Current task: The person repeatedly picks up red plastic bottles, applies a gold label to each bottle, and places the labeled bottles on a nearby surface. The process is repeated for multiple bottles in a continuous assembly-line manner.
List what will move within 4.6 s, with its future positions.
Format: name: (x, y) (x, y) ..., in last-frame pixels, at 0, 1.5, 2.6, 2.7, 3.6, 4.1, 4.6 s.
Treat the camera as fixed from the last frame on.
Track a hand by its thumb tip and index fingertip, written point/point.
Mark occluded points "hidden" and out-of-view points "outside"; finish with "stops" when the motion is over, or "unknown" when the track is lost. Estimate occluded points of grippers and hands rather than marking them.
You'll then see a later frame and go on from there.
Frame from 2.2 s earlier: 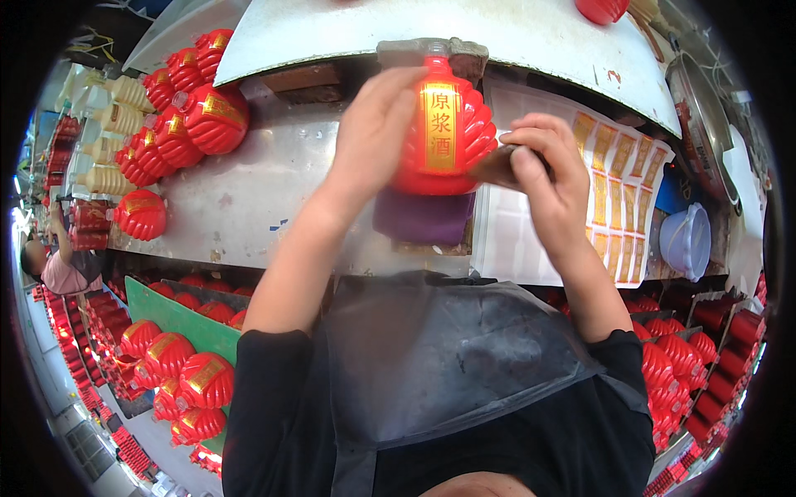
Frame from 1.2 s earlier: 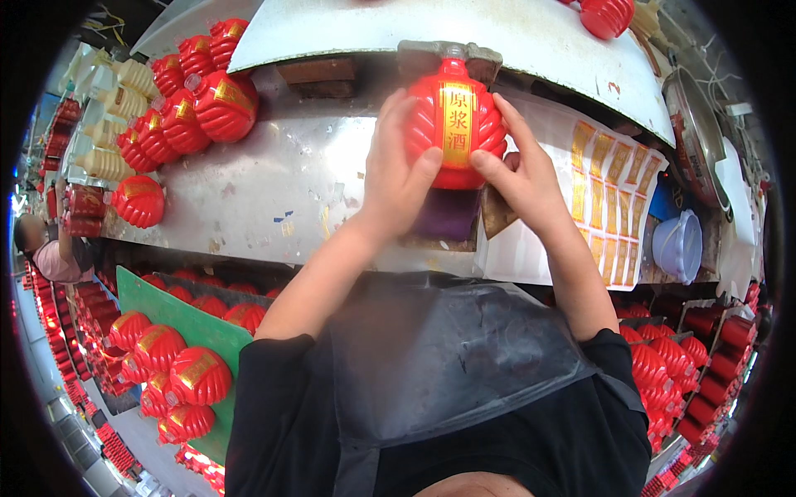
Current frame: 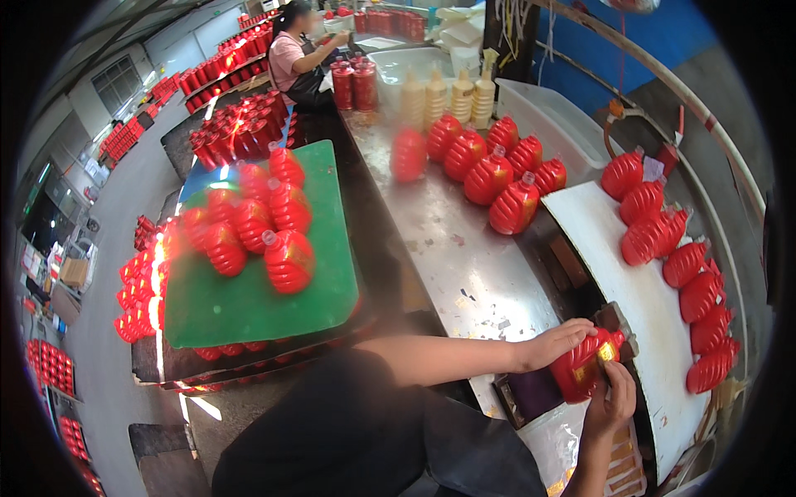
red ribbed plastic bottle: (587, 364) (582, 374) (573, 364) (572, 364) (514, 264) (519, 261) (528, 257)
red ribbed plastic bottle: (644, 240) (644, 240) (644, 240) (644, 240) (644, 240) (639, 240) (706, 376)
flat brown scraper: (606, 376) (631, 349) (626, 369) (614, 369) (658, 403) (654, 248) (718, 425)
left hand: (579, 335)/(593, 336) (609, 367)/(619, 338) (609, 335)/(606, 329) (609, 334)/(607, 327) (529, 247)/(528, 236) (525, 245)/(529, 225) (537, 241)/(537, 228)
right hand: (601, 376)/(608, 365) (637, 353)/(644, 336) (628, 368)/(640, 361) (622, 368)/(633, 359) (682, 373)/(669, 377) (656, 210)/(667, 205) unknown

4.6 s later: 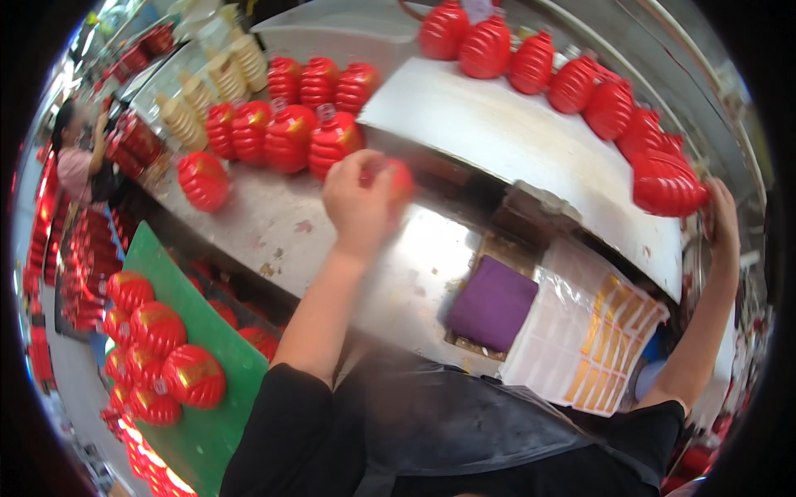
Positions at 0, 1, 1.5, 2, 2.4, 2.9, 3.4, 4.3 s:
red ribbed plastic bottle: (387, 189) (346, 187) (386, 190) (382, 195) stops
red ribbed plastic bottle: (667, 185) (693, 292) (710, 293) (664, 271) (517, 263) (505, 251) (519, 257) (531, 262)
flat brown scraper: (708, 224) (711, 300) (708, 328) (684, 332) (601, 344) (597, 357) (592, 369) (556, 327)
gold label: (578, 383) (578, 383) (578, 383) (578, 383) (578, 383) (568, 376) (575, 327) (544, 262)
left hand: (383, 170)/(373, 157) (344, 164)/(330, 144) (421, 206)/(418, 174) (550, 318)/(589, 296) (519, 281)/(526, 221) (505, 232)/(498, 197) (523, 274)/(504, 209) (538, 262)/(538, 211)
right hand: (711, 175)/(702, 177) (695, 308)/(693, 319) (722, 305)/(718, 312) (703, 275)/(698, 281) (612, 287)/(605, 287) (550, 407)/(562, 393) (578, 318)/(572, 325) (551, 286)/(558, 261)

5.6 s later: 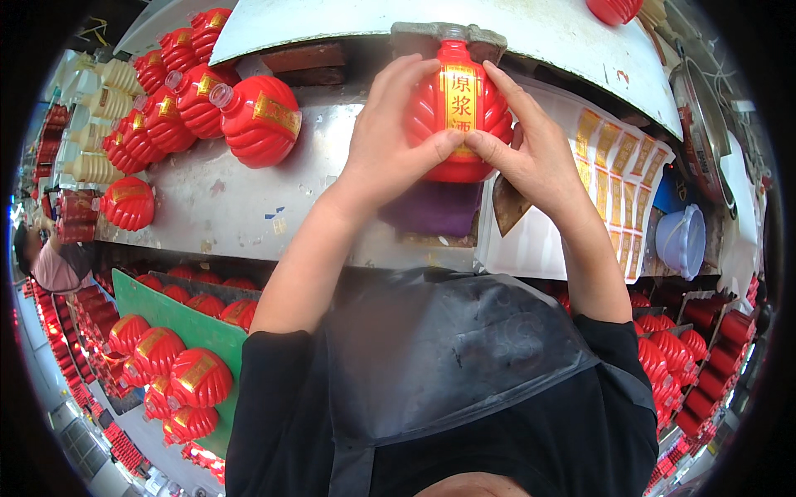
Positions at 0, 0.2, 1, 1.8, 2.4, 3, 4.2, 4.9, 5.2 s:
red ribbed plastic bottle: (456, 118) (457, 118) (456, 116) (453, 116) (457, 115) (455, 119) (457, 145) (457, 136) (456, 136)
flat brown scraper: (509, 203) (509, 203) hidden (496, 125) (463, 187) (482, 45) (508, 189) (500, 118) (473, 87)
gold label: (460, 111) (460, 111) (460, 112) (460, 113) (460, 116) (460, 111) (470, 167) (471, 147) (469, 147)
left hand: (460, 136)/(431, 65) (455, 134)/(427, 62) (449, 141)/(422, 64) (443, 132)/(429, 67) (415, 108)/(428, 65) (448, 94)/(428, 53) (455, 107)/(450, 52) (434, 66)/(452, 48) (428, 62)/(444, 44)

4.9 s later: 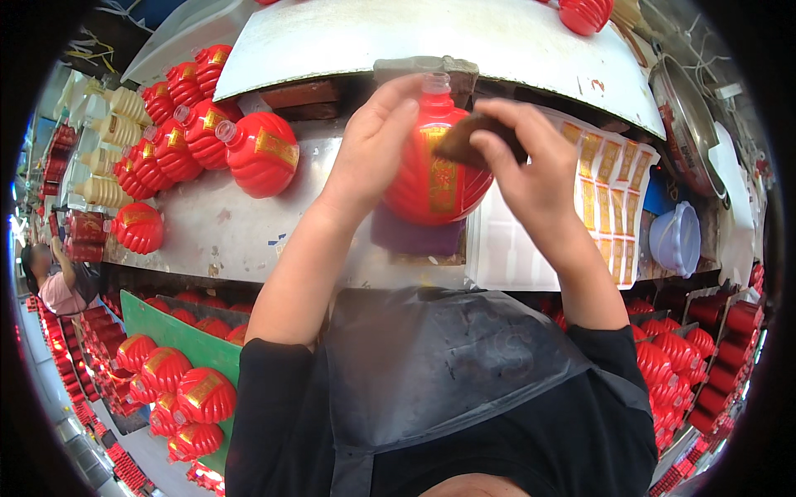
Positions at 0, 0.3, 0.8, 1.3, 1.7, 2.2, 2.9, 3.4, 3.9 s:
red ribbed plastic bottle: (438, 162) (436, 162) (430, 142) (427, 147) (432, 145) (428, 147) (426, 146) (428, 147) (437, 163)
flat brown scraper: (473, 142) (445, 115) (413, 202) (436, 226) (430, 171) (444, 164) (438, 231) (495, 176) (472, 134)
gold label: (443, 170) (443, 172) (434, 140) (428, 143) (436, 135) (435, 137) (428, 140) (431, 141) (451, 174)
left hand: (412, 98)/(429, 79) (407, 96)/(422, 76) (400, 86)/(409, 74) (388, 88)/(398, 74) (394, 89)/(399, 84) (390, 89)/(398, 85) (381, 89)/(393, 84) (383, 91)/(395, 86) (405, 109)/(405, 86)
right hand: (480, 132)/(482, 105) (455, 108)/(446, 77) (444, 214)/(428, 209) (464, 222)/(455, 214) (459, 200)/(441, 188) (469, 179)/(459, 164) (463, 234)/(456, 229) (510, 163)/(505, 139) (482, 125)/(490, 97)

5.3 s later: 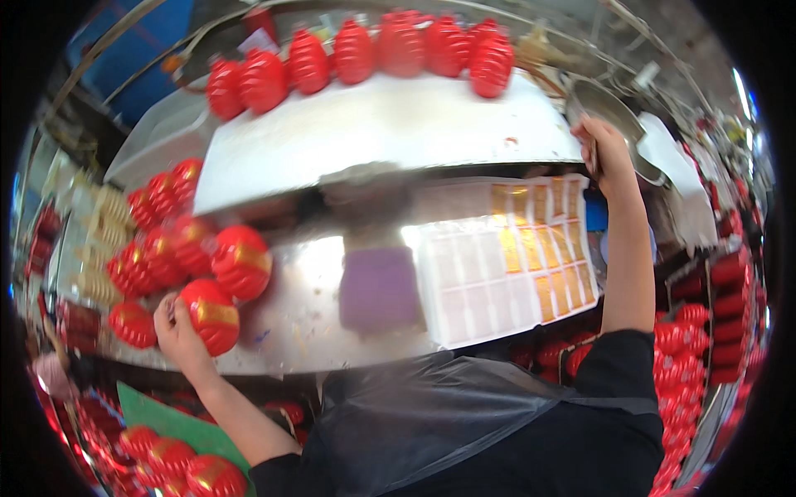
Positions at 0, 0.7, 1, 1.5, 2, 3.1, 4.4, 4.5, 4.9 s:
red ribbed plastic bottle: (206, 317) (205, 304) stops
red ribbed plastic bottle: (491, 66) (489, 72) (525, 83) (621, 134) (608, 140) (401, 269) (385, 244) (385, 246) (377, 248)
flat brown scraper: (593, 155) (504, 65) (567, 81) (641, 153) (623, 163) (466, 272) (529, 299) (530, 305) (522, 294)
gold label: (215, 314) (211, 301) (212, 299) stops
gold label: (510, 251) (510, 251) (510, 251) (510, 251) (510, 251) (510, 251) (510, 251) (510, 251) (510, 305)
left hand: (176, 300)/(174, 295) (163, 291)/(156, 277) (217, 257)/(213, 241) (329, 242)/(332, 227) (380, 234)/(383, 223) (412, 288)/(391, 240) (377, 254)/(343, 213) (377, 257)/(343, 215) (369, 253)/(338, 213)
right hand: (583, 121)/(578, 132) (493, 36)/(502, 33) (555, 53)/(554, 60) (647, 135)/(642, 143) (621, 145)/(626, 152) (415, 217)/(420, 218) (502, 266)/(500, 273) (507, 275)/(508, 273) (515, 339)/(511, 325)

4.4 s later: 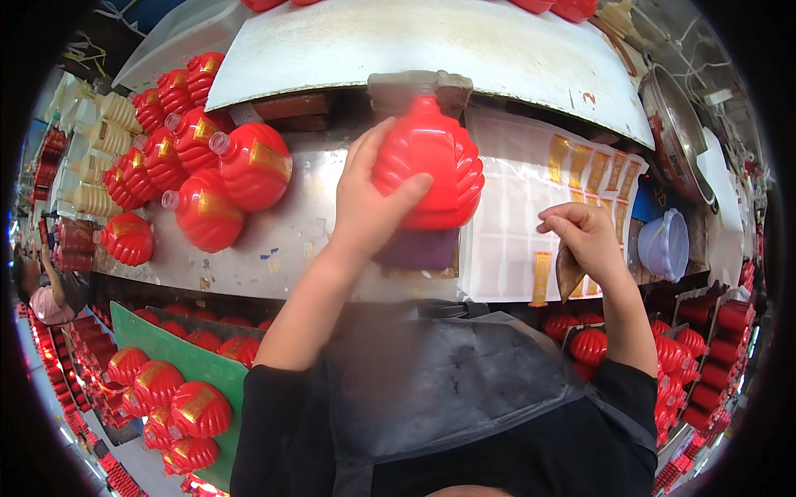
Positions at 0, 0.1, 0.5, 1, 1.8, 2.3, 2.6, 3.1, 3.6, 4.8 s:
flat brown scraper: (568, 270) (567, 276) (566, 263) (565, 242) (482, 254) (484, 205) (506, 228) (489, 242) stops
gold label: (541, 278) (541, 278) (542, 266) (523, 183) (430, 167) stops
left hand: (424, 178)/(389, 123) (422, 181)/(389, 125) (415, 175)/(382, 122) (418, 178)/(386, 118) (432, 156)/(393, 104) (443, 201)/(394, 127) (411, 170)/(387, 126) (428, 181)/(393, 126) (421, 179)/(392, 125) (416, 183)/(391, 124)
right hand: (549, 225)/(545, 231) (552, 236)/(553, 234) (538, 305)/(538, 289) (529, 182)/(522, 190) (454, 218)/(448, 180) (446, 156)/(438, 119) (468, 160)/(462, 118) (446, 192)/(461, 117) (452, 185)/(461, 116) (455, 182)/(462, 120)

